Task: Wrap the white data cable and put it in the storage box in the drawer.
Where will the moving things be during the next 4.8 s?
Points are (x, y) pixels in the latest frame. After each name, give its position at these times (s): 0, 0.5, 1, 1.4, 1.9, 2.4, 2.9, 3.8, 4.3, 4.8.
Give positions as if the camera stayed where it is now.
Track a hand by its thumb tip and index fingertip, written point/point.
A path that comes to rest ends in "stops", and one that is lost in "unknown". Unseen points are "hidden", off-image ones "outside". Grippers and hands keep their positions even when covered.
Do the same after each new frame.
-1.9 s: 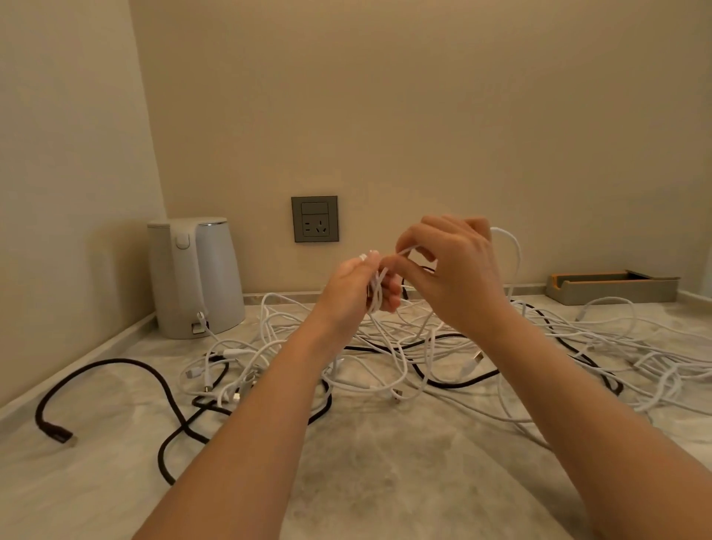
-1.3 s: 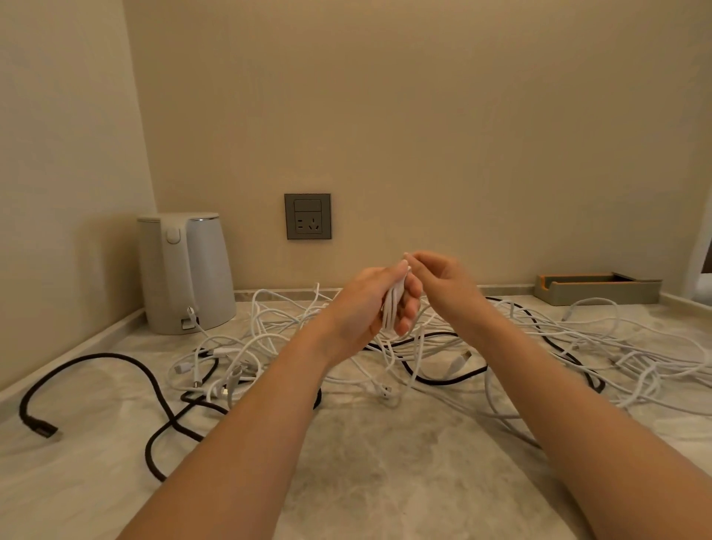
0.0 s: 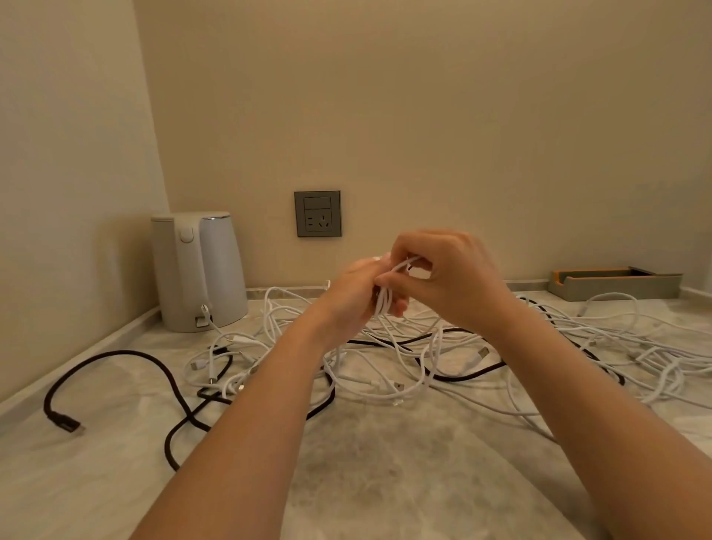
white data cable: (384, 296) (402, 307) (400, 298) (359, 256) (320, 268) (373, 288) (402, 305) (361, 284) (334, 286) (385, 297)
left hand: (389, 251)/(413, 278) (406, 249)/(435, 313) (411, 266)/(419, 295) (357, 239)/(362, 257) (307, 237)/(325, 240) (376, 253)/(398, 279) (425, 256)/(422, 309) (348, 236)/(358, 246) (324, 246)/(336, 251) (382, 232)/(412, 296)
right hand: (375, 275)/(396, 271) (396, 266)/(410, 284) (417, 255)/(412, 300) (429, 262)/(447, 287) (355, 313)/(381, 325) (386, 259)/(404, 264) (414, 248)/(412, 277) (386, 303)/(392, 331) (368, 332)/(369, 348) (388, 281)/(417, 274)

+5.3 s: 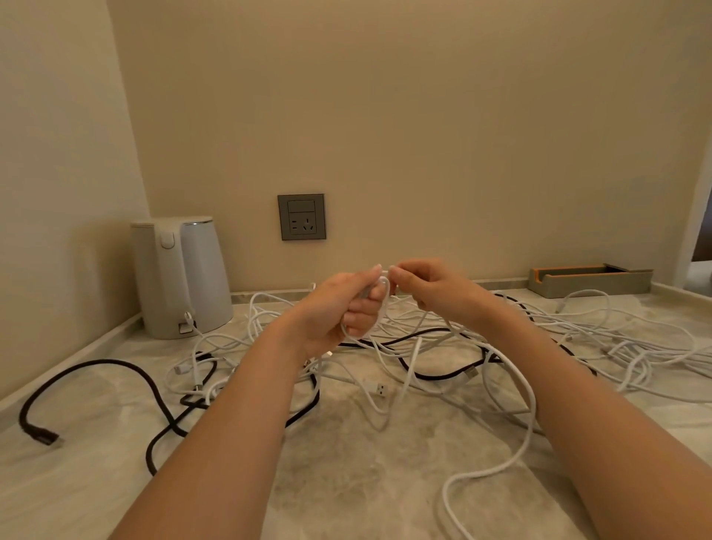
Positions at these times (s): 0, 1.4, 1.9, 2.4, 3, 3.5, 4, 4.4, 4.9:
white data cable: (373, 303) (375, 313) (376, 302) (360, 271) (327, 265) (378, 306) (361, 270) (325, 280) (384, 305)
left hand: (383, 266)/(376, 295) (374, 254)/(386, 299) (348, 236)/(370, 280) (320, 231)/(350, 276) (287, 229)/(311, 267) (366, 253)/(361, 298) (341, 227)/(353, 275) (294, 231)/(305, 280) (371, 248)/(379, 299)
right hand: (385, 267)/(383, 292) (369, 266)/(384, 298) (364, 255)/(379, 287) (379, 240)/(380, 282) (332, 309)/(349, 322) (356, 284)/(395, 291) (361, 274)/(372, 308) (329, 319)/(360, 346) (371, 261)/(392, 287)

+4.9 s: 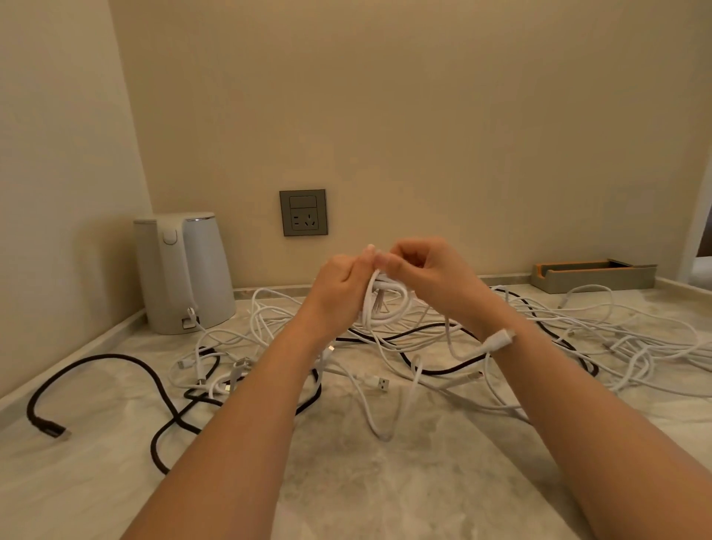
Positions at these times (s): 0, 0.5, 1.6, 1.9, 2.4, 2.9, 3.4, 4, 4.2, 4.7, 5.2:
white data cable: (385, 299) (347, 265) (367, 298) (340, 258) (363, 263) (349, 265) (368, 282) (380, 319) (377, 309) (363, 299) (356, 282)
left hand: (373, 243)/(380, 293) (315, 225)/(335, 270) (378, 265)/(370, 297) (352, 242)/(357, 261) (336, 227)/(382, 277) (338, 247)/(368, 268) (359, 265)/(386, 285) (383, 293)/(396, 335) (381, 287)/(399, 327) (370, 283)/(383, 306) (352, 267)/(374, 284)
right hand: (372, 256)/(393, 282) (346, 301)/(355, 322) (368, 252)/(390, 278) (361, 252)/(363, 276) (363, 245)/(385, 298) (385, 241)/(364, 259) (364, 270)/(365, 276) (384, 312)/(394, 315) (381, 298)/(387, 305) (359, 300)/(370, 307) (356, 283)/(367, 278)

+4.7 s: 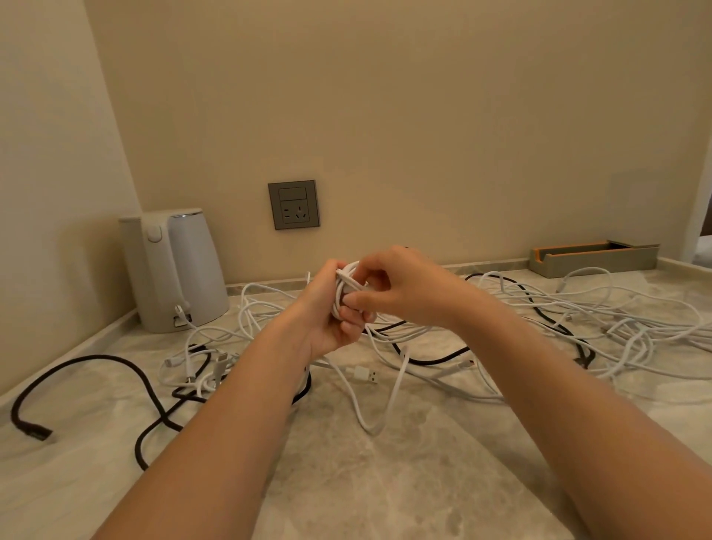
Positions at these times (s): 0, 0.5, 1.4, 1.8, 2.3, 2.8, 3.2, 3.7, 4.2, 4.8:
white data cable: (349, 291) (330, 274) (327, 276) (336, 256) (360, 259) (602, 405) hidden outside outside outside
left hand: (358, 274)/(370, 297) (339, 258)/(360, 274) (341, 251)/(368, 272) (330, 236)/(371, 264) (353, 271)/(374, 275) (491, 343)/(466, 349) outside outside outside outside
right hand: (345, 291)/(356, 298) (341, 275)/(352, 269) (350, 265)/(349, 271) (350, 258)/(344, 259) (365, 254)/(361, 273) (516, 320)/(485, 339) outside outside outside outside

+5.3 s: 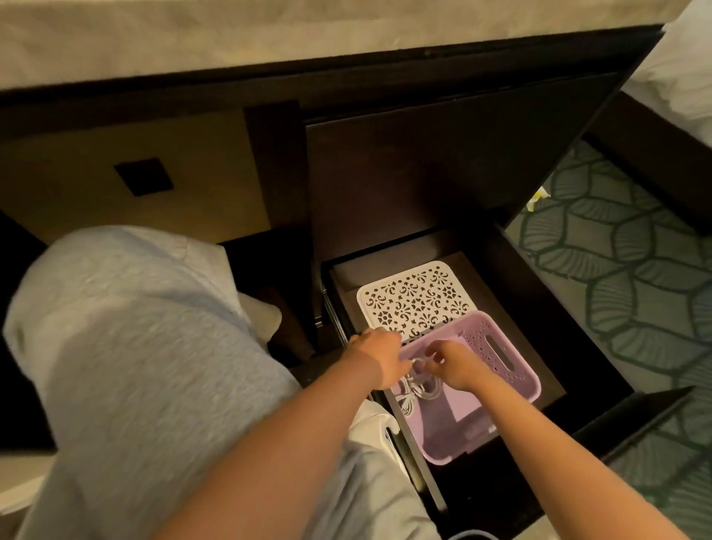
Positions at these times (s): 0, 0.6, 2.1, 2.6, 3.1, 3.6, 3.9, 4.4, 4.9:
white data cable: (424, 380) (420, 448) hidden hidden hidden hidden hidden hidden hidden
left hand: (406, 357)/(394, 344) (310, 233)/(308, 210) outside outside outside outside outside outside outside
right hand: (422, 361)/(422, 357) (321, 189)/(324, 197) outside outside outside outside outside outside outside

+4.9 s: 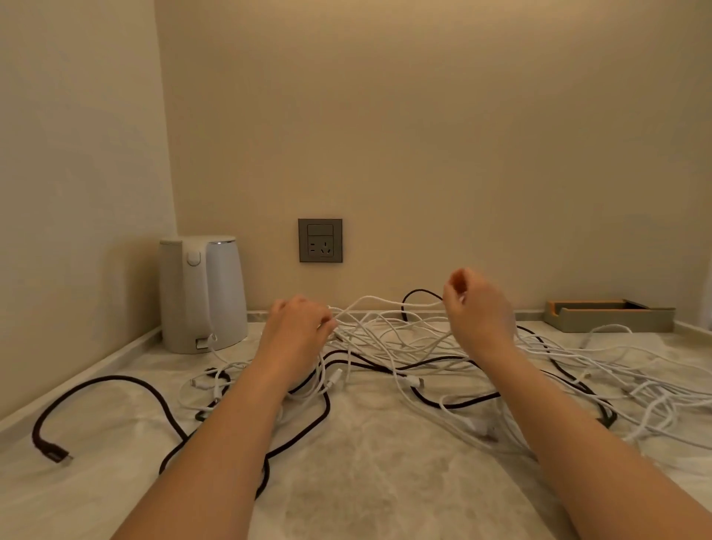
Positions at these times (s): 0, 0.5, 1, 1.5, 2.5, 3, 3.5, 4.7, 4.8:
thin white data cable: (395, 302) (388, 289) (411, 270) (421, 270) (387, 301) (405, 274) (462, 291) (388, 276) (377, 251)
tangled bunch of cables: (395, 351) (399, 356) (403, 356) (407, 351) (401, 358) (410, 351) (403, 361) (397, 345) (392, 345)
left hand: (337, 313)/(337, 321) (351, 316)/(347, 320) (355, 298)/(348, 299) (357, 309)/(350, 321) (369, 313)/(359, 317) (349, 294)/(343, 299) (388, 306)/(377, 315) (349, 247)/(347, 282) (341, 241)/(345, 275)
right hand: (448, 283)/(443, 289) (406, 275)/(413, 301) (441, 263)/(435, 288) (475, 262)/(459, 273) (395, 290)/(411, 312) (459, 258)/(450, 289) (382, 303)/(390, 320) (434, 289)/(415, 279) (408, 292)/(394, 267)

